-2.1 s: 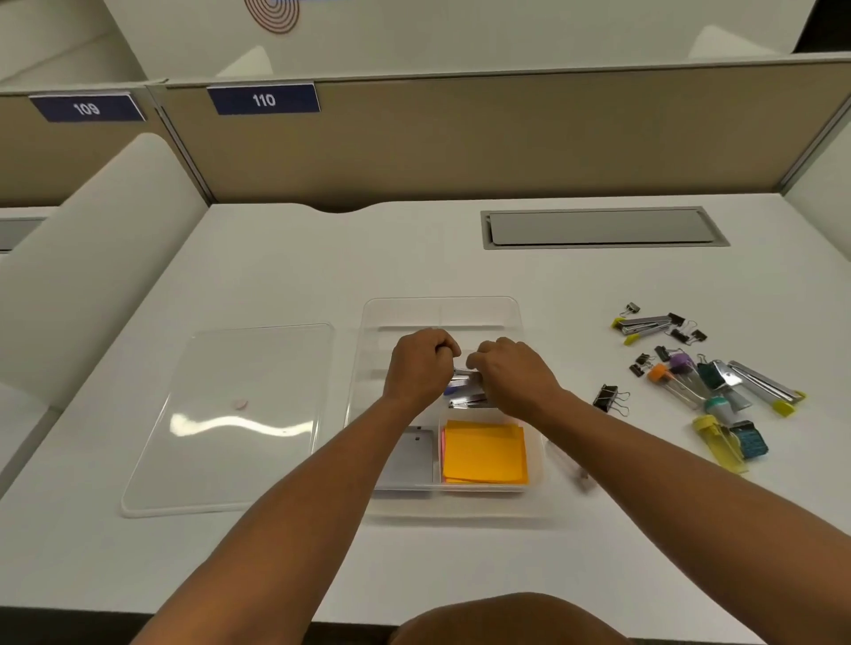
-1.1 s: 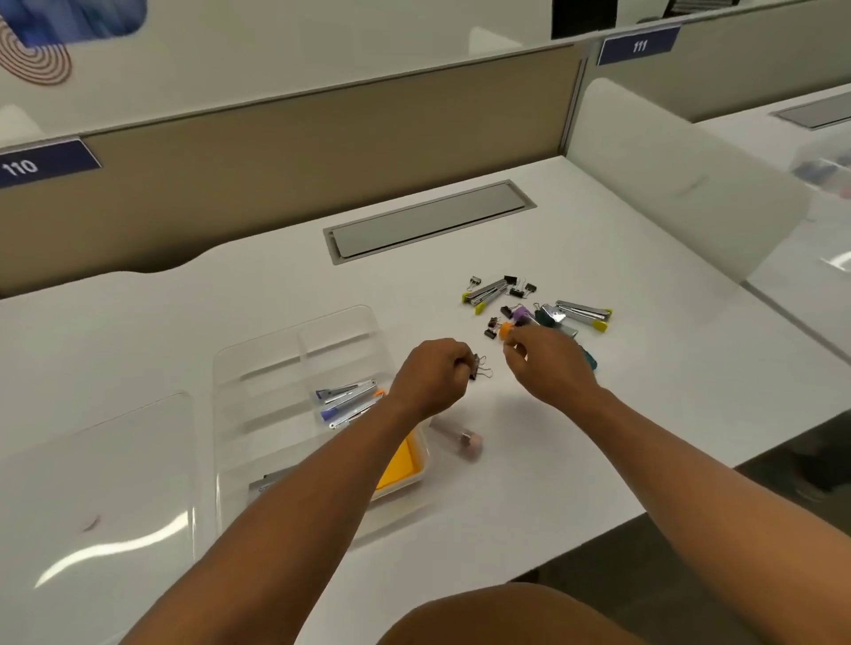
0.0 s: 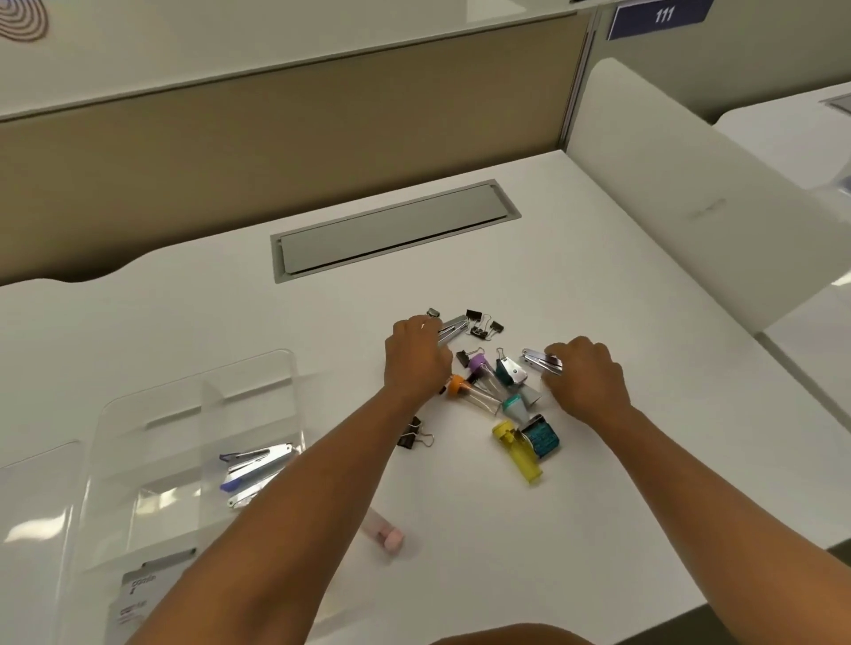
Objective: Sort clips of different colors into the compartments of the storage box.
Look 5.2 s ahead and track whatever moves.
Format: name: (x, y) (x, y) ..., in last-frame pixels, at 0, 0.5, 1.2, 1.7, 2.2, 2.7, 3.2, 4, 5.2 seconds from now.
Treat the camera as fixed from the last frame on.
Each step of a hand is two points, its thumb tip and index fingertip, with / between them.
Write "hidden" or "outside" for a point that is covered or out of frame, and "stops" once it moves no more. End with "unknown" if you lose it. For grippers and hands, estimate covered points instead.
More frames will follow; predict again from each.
silver and yellow mini stapler: (452, 328) (433, 335) (278, 396) (273, 464) (268, 478) stops
silver and yellow mini stapler: (541, 360) (506, 342) (311, 412) (274, 408) (259, 415) (232, 448) (235, 465) (257, 458) (257, 458)
left hand: (437, 347)/(437, 324) (422, 358)/(416, 357) (257, 428)/(265, 404) (246, 493)/(255, 460) (218, 461)/(239, 450) (167, 465)/(186, 465) (202, 471)/(198, 484) (203, 469)/(197, 483) (389, 528)/(421, 488)
right hand: (548, 371)/(550, 361) (500, 353)/(506, 337) (305, 405)/(308, 404) (268, 397)/(272, 392) (256, 412)/(264, 400) (253, 440)/(250, 427) (256, 457)/(254, 442) (318, 468)/(317, 456) (518, 468)/(533, 438)

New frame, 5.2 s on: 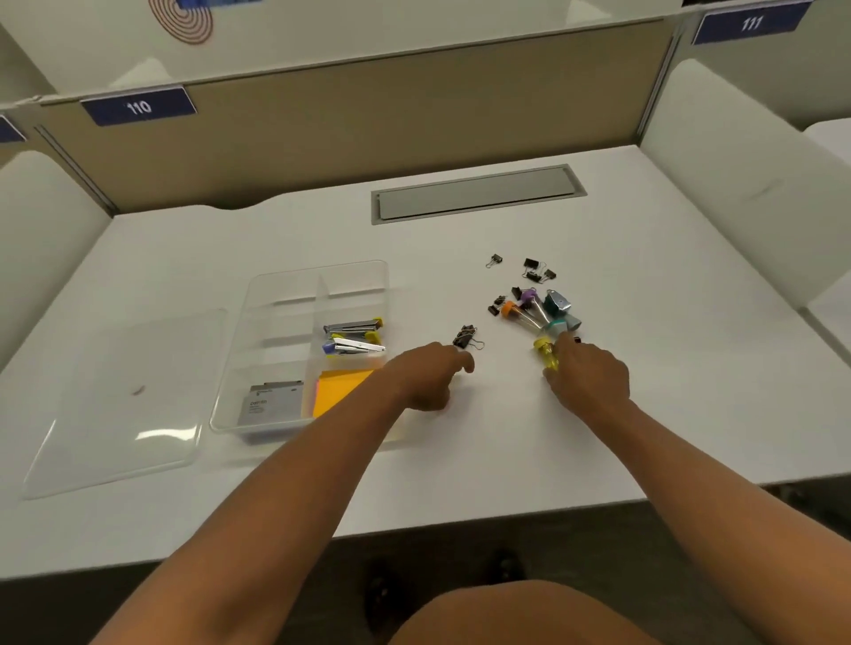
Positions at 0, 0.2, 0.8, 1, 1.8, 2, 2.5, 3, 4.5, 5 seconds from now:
pink-capped tube: hidden hidden (425, 336) (366, 313) (299, 348) (286, 355) stops
yellow tube: (547, 352) (536, 350) (440, 329) (389, 321) (314, 309) (304, 312) (275, 333) (287, 337) stops
purple-capped tube: (535, 302) (535, 302) (535, 302) (535, 302) (535, 302) (535, 302) (535, 302) (535, 302) (522, 298) (523, 286)
left hand: (442, 386)/(470, 367) (449, 390)/(461, 376) (424, 345)/(430, 335) (367, 322)/(373, 312) (283, 351)/(294, 337) (255, 332)/(274, 333) (229, 326)/(243, 327) (243, 322)/(260, 326) (503, 314)/(516, 296) (495, 308)/(503, 301)
right hand: (551, 367)/(567, 347) (534, 356)/(545, 350) (436, 335)/(436, 342) (382, 326)/(385, 334) (300, 317)/(309, 304) (296, 323)/(304, 306) (285, 332)/(286, 320) (285, 321)/(292, 316) (526, 296)/(537, 288) (525, 288)/(530, 287)

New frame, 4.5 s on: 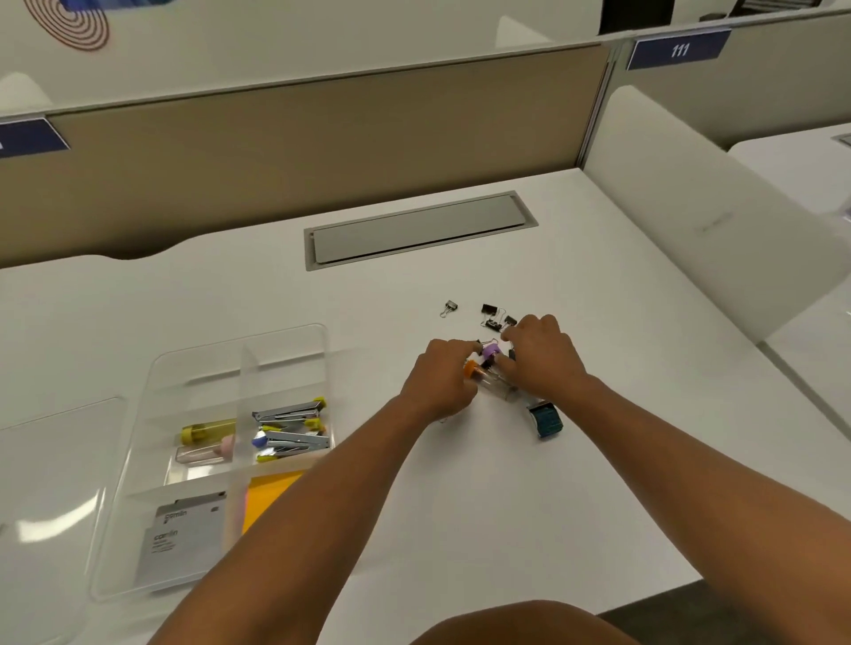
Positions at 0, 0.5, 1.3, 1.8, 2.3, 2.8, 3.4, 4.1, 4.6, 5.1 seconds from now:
orange-capped tube: (488, 378) (485, 372) (320, 388) (232, 425) (223, 428) (215, 431) stops
purple-capped tube: (491, 351) (490, 337) (339, 351) (254, 386) (217, 435) (204, 461) (202, 464) stops
teal clip with teal-tipped handles: (545, 419) (545, 419) (545, 419) (545, 419) (545, 419) (545, 419) (545, 419) (545, 419) (544, 395) (549, 397)
left hand: (474, 378)/(486, 353) (464, 369)/(471, 359) (282, 402)/(292, 378) (191, 438)/(199, 422) (193, 441)/(200, 433) (148, 439)/(171, 415) (193, 419)/(221, 409) (372, 381)/(393, 380) (488, 376)/(503, 366) (517, 367)/(534, 335)
right hand: (496, 352)/(506, 339) (494, 341)/(498, 338) (323, 350)/(336, 335) (235, 389)/(248, 372) (192, 445)/(198, 423) (175, 454)/(198, 439) (236, 427)/(250, 424) (425, 402)/(425, 404) (527, 392)/(549, 383) (541, 401)/(551, 382)

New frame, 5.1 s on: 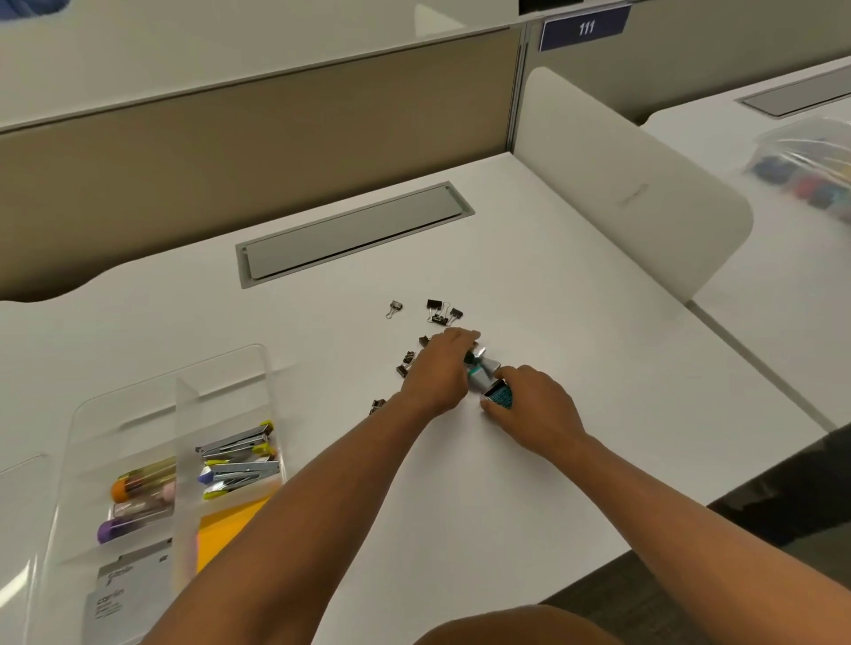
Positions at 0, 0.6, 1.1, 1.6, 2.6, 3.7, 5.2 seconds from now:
teal clip with silver handles: (473, 355) (409, 331) (249, 355) (242, 399) (216, 409) stops
teal clip with teal-tipped handles: (496, 391) (442, 368) (319, 370) (300, 360) (229, 378) (246, 388) (246, 388)
left hand: (460, 366)/(475, 331) (391, 336)/(398, 319) (225, 364)/(237, 337) (209, 402)/(228, 392) (167, 402)/(182, 391) (191, 389)/(203, 377) (388, 401)/(385, 385)
right hand: (486, 398)/(496, 377) (425, 375)/(437, 360) (292, 378)/(315, 351) (272, 370)/(294, 344) (228, 385)/(215, 361) (241, 379)/(237, 360) (433, 363)/(440, 352)

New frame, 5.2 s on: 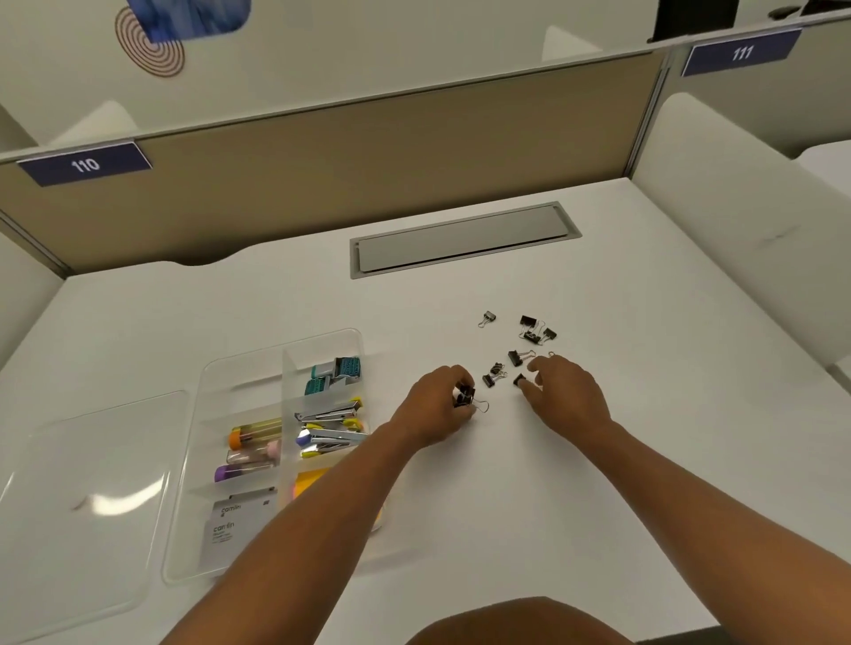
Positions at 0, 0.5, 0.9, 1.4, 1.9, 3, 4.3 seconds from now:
large black binder clip: (464, 396) (479, 381) (493, 378) (480, 375) (497, 372) (498, 379) (246, 383)
small black binder clip: (520, 380) (535, 380) (582, 365) hidden hidden hidden (248, 377)
small black binder clip: (552, 364) (552, 364) (552, 364) (560, 355) (558, 364) (532, 377) (260, 376)
left hand: (473, 406)/(472, 390) (487, 382)/(491, 363) (492, 384)/(495, 372) (486, 379)/(489, 361) (498, 378)/(497, 363) (493, 380)/(493, 377) (234, 388)/(235, 385)
right hand: (522, 378)/(529, 369) (531, 386)/(535, 380) (574, 374)/(570, 364) (540, 356)/(554, 357) (561, 378)/(565, 379) (533, 389)/(532, 386) (261, 380)/(259, 370)

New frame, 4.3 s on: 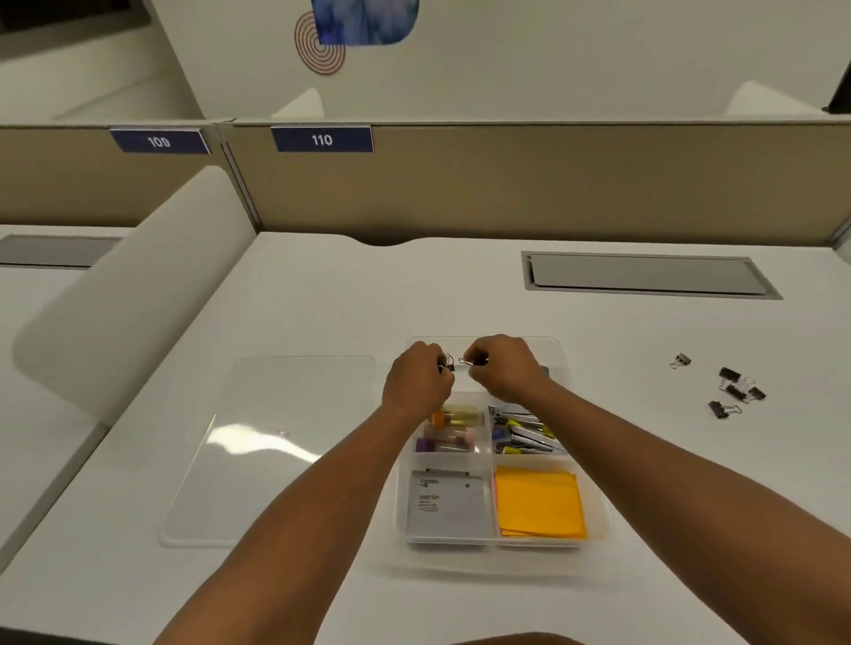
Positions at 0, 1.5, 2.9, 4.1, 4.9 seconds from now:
large black binder clip: (443, 364) (434, 386) stops
medium black binder clip: (718, 410) (718, 410) (711, 399) (689, 362) (683, 367)
small black binder clip: (735, 392) (735, 392) (735, 392) (765, 397) hidden
left hand: (446, 367)/(443, 365) (623, 370)/(613, 354) (729, 405)/(714, 392) (690, 363)/(692, 364) (690, 369)/(687, 359)
right hand: (474, 366)/(468, 356) (648, 388)/(636, 388) (769, 408)/(787, 413) (754, 387)/(764, 384) (728, 383)/(731, 383)

